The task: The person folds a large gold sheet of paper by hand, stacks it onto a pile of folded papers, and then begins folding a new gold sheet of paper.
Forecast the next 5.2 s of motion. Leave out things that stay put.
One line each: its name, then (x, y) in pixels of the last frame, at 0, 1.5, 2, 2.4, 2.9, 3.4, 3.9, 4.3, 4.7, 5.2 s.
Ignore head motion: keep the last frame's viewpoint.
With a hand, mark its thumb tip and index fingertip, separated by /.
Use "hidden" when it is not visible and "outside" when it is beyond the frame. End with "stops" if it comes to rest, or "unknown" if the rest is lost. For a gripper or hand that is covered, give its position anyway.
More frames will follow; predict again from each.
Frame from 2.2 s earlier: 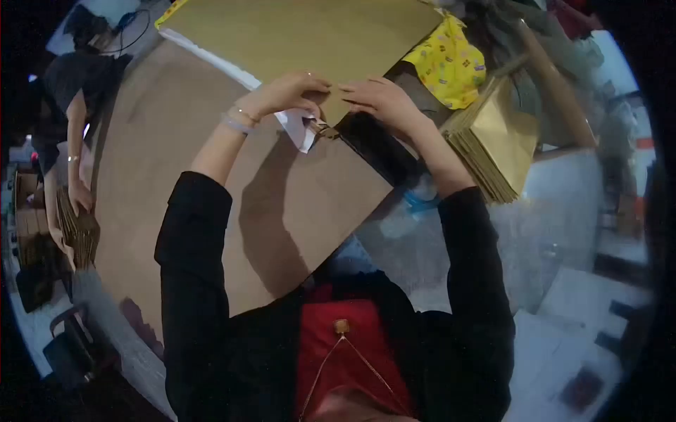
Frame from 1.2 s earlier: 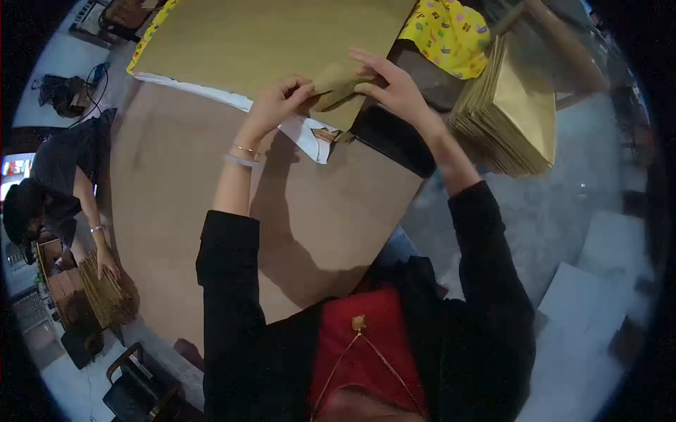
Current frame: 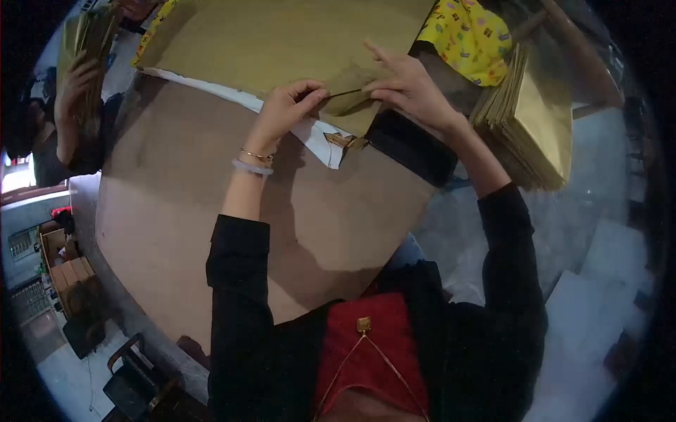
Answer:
large gold paper sheet: (296, 44) (284, 48) (296, 21) (300, 18) outside (265, 179) (287, 405) outside outside (237, 331)
left hand: (322, 93)/(325, 89) (335, 127)/(335, 108) (321, 109)/(339, 85) (309, 97)/(321, 72) (244, 73)/(265, 36) (247, 379)/(246, 374) outside outside unknown
right hand: (375, 96)/(372, 83) (371, 107)/(366, 100) (369, 97)/(362, 98) (389, 122)/(394, 101) (353, 146)/(349, 110) (417, 116)/(424, 82) (500, 273)/(502, 242) (544, 364)/(573, 356) unknown

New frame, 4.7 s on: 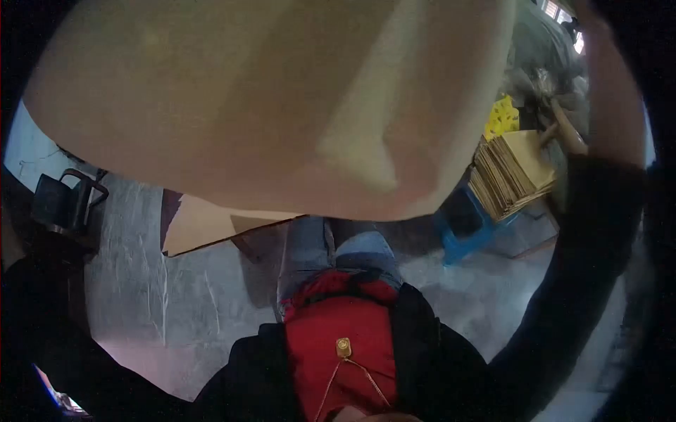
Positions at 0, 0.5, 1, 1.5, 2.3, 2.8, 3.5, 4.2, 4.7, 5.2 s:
large gold paper sheet: (285, 100) (279, 130) (286, 145) (293, 146) (296, 121) (296, 127) (311, 147) (311, 151) (312, 149) (322, 139)
left hand: (92, 33)/(103, 32) (163, 54)/(166, 59) (194, 93)/(192, 99) (201, 98)/(196, 103) (207, 116)/(205, 116) (240, 162)/(246, 151) (245, 197)/(254, 186) (319, 178)/(315, 163) stops
right hand: (530, 65)/(531, 54) (436, 38)/(435, 31) (380, 66)/(379, 61) (364, 69)/(362, 65) (363, 64)/(358, 59) (376, 97)/(376, 91) (388, 125)/(388, 123) (389, 127)/(389, 125) (390, 127)/(390, 124) (402, 124)/(401, 122)

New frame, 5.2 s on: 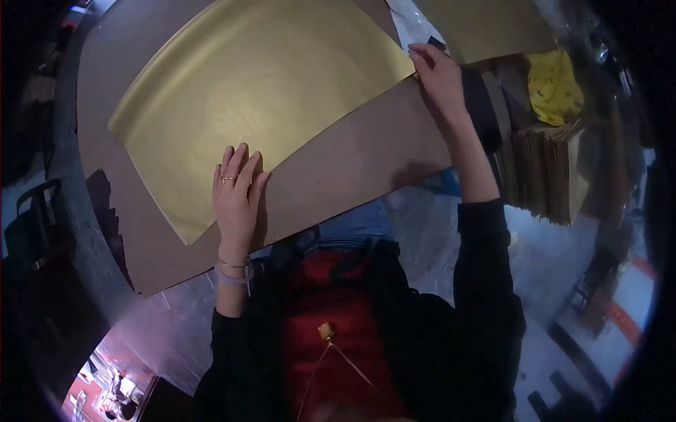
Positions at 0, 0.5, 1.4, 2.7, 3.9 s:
large gold paper sheet: (259, 95) (258, 95) (246, 107) (247, 104) (222, 115)
right hand: (415, 55)/(412, 46) (410, 57)/(411, 50) (408, 55)/(403, 44) (417, 64)/(416, 53) (327, 116)/(310, 100)

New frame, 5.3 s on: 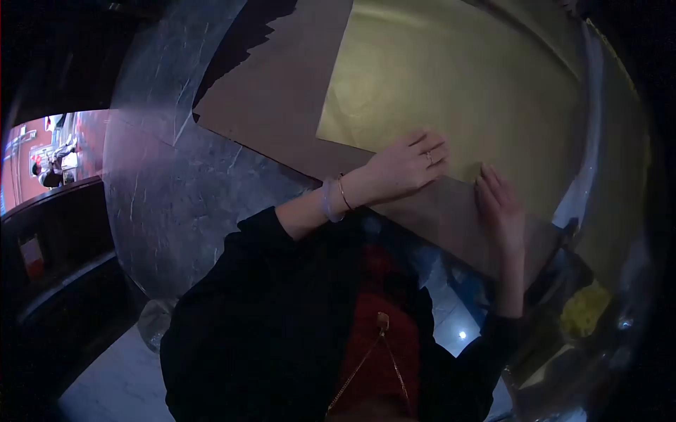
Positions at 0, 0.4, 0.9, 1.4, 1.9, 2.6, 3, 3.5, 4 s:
large gold paper sheet: (454, 95) (459, 101) (477, 102) (472, 107) (469, 104) (471, 104) (457, 103) (450, 99) (464, 104)
right hand: (482, 191)/(482, 178) (480, 189)/(479, 175) (568, 193)/(569, 185) (567, 199)/(564, 191) (564, 199)/(557, 196) (566, 200)/(558, 197) (563, 201)/(559, 199) (561, 203)/(560, 197) (566, 200)/(566, 194)

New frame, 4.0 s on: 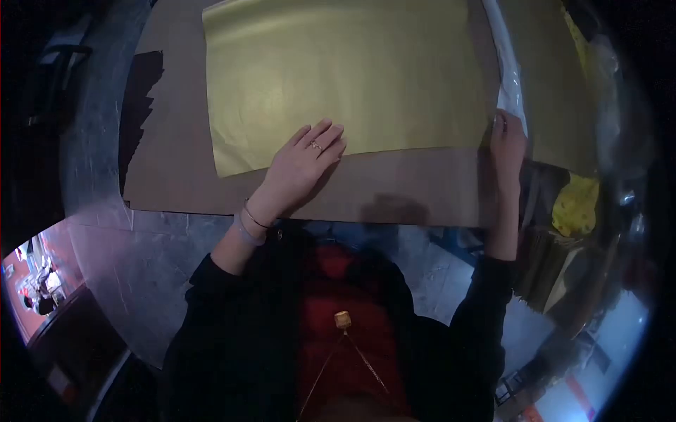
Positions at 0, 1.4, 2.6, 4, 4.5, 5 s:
large gold paper sheet: (343, 79) (337, 62) (352, 64) (342, 65) (366, 65) (336, 72)
left hand: (331, 159)/(341, 142) (348, 168)/(346, 143) (339, 6)/outside (240, 9)/(215, 3) (230, 15)/(216, 4) (228, 8)/(215, 1)
right hand: (500, 116)/(498, 111) (336, 2)/outside (402, 2)/outside (439, 7)/outside (250, 16)/(248, 3) outside

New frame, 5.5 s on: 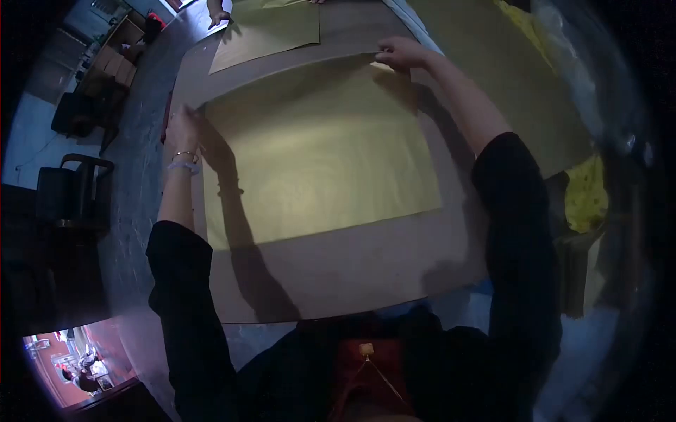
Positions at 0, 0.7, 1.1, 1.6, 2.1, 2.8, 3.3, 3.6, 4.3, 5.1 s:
large gold paper sheet: (317, 153) (364, 223) (349, 288) (368, 254) (358, 205) (364, 194) (369, 189) (373, 186) (369, 188) (375, 195)
left hand: (199, 114)/(188, 110) (352, 311)/(356, 297) (348, 359)/(351, 349) (345, 309)/(335, 301) (322, 157)/(308, 153) (326, 152)/(318, 146) (416, 171)/(417, 139) (418, 172)/(417, 139) unknown
right hand: (377, 65)/(384, 62) (445, 280)/(439, 273) (445, 284)/(445, 259) (434, 281)/(427, 264) (434, 240)/(435, 221) (434, 237)/(430, 219) (434, 238)/(430, 219) (435, 238)/(428, 222) (434, 240)/(430, 221) (433, 249)/(433, 234)

